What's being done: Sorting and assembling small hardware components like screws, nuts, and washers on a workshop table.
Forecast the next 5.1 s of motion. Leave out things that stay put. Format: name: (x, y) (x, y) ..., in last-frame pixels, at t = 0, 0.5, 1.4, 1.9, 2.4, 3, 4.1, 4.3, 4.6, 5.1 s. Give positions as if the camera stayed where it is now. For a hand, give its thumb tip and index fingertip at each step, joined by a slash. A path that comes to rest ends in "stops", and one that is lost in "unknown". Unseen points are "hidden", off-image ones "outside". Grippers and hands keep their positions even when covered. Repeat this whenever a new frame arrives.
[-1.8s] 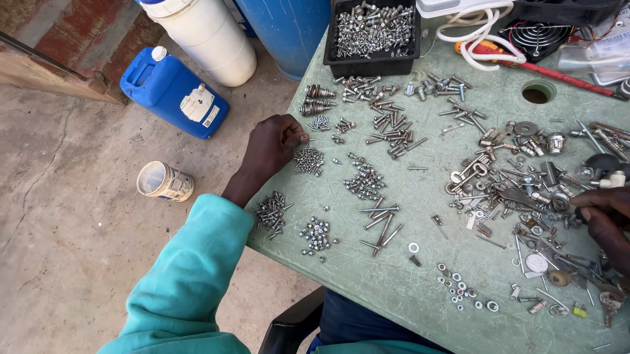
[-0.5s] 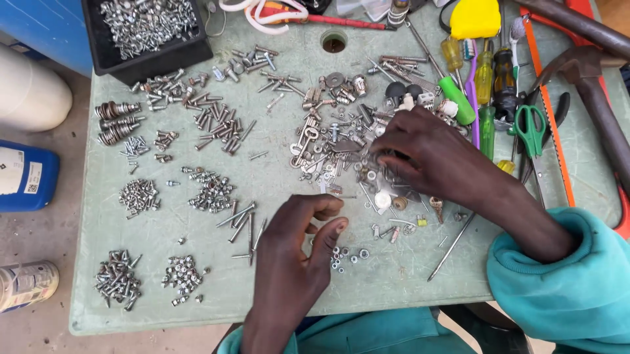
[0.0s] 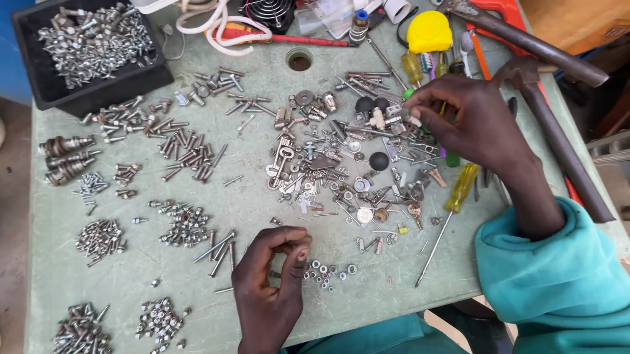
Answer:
dark round washer: hidden hidden hidden (367, 167) (313, 249) (364, 170) hidden hidden hidden hidden
small silver washer: hidden hidden hidden hidden hidden hidden hidden hidden (331, 222) (296, 240)
left hand: (300, 247)/(303, 237) (286, 256)/(288, 243) (303, 250)/(309, 239) (305, 250)/(309, 235) (302, 251)/(312, 237) (303, 249)/(308, 237) (291, 245)/(296, 234) stops
right hand: (412, 112)/(406, 108) (374, 143)/(378, 125) (358, 192)/(348, 179) (373, 173)/(372, 167) (322, 251)/(310, 240) (372, 173)/(362, 166) (357, 175)/(360, 169) (361, 174)/(372, 184) (328, 220)/(338, 221) (300, 239)/(292, 232)

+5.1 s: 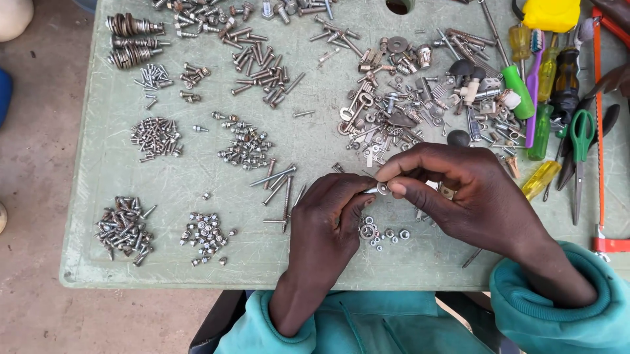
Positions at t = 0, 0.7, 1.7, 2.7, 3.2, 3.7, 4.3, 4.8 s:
short silver screw: (372, 190) (374, 193) (301, 224) hidden hidden hidden hidden hidden
long bluish steel screw: (273, 176) (273, 176) (273, 176) (273, 176) (296, 198) (398, 197) (403, 201) (403, 201)
left hand: (363, 194)/(375, 186) (363, 195)/(374, 187) (325, 236)/(319, 222) (246, 205)/(246, 187) (295, 201)/(301, 194) (399, 201)/(407, 186) (393, 205)/(402, 175) (392, 205)/(402, 176)
right hand: (390, 187)/(378, 178) (380, 206)/(374, 183) (423, 209)/(398, 198) (463, 121)/(476, 110) (534, 109)/(511, 86) (479, 201)/(463, 178) (426, 197)/(409, 191) (420, 204)/(419, 185)

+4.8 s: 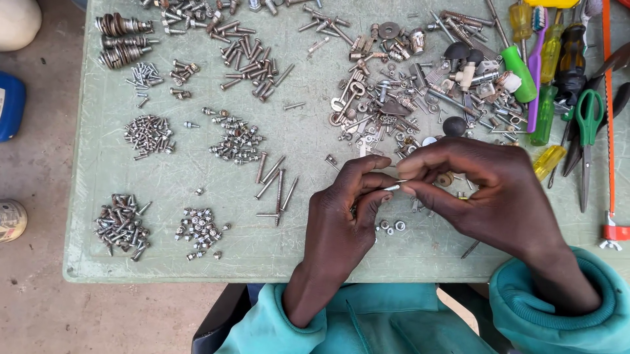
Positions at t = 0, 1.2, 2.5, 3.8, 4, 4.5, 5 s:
long bluish steel screw: (392, 188) (386, 186) (391, 191) (369, 191) (369, 187) (376, 189) (378, 186)
wide pale blue washer: (429, 143) (431, 146) (411, 188) hidden hidden hidden hidden
grey metal washer: hidden hidden hidden hidden hidden (451, 97) (443, 139)
left hand: (379, 192)/(386, 161) (385, 188)/(395, 179) (383, 192)/(395, 185) (369, 185)/(376, 180) stops
right hand: (404, 189)/(402, 170) (435, 150)/(427, 137) (422, 180)/(409, 167) (430, 116)/(433, 97) (440, 116)/(447, 102) (458, 105)/(458, 97) (448, 137)/(435, 134)

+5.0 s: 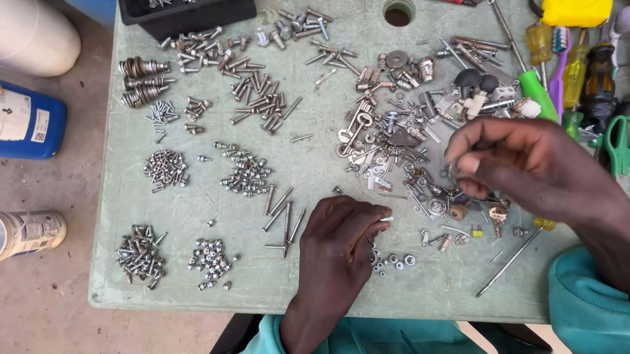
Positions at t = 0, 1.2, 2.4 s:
long bluish steel screw: (386, 218) (385, 225) (358, 214)
grey metal washer: (455, 170) (395, 226) (404, 203)
left hand: (376, 223)/(387, 212) (392, 229)/(387, 220) (355, 217)/(362, 212)
right hand: (460, 169)/(446, 164) (395, 236)/(385, 224) (408, 205)/(401, 196)

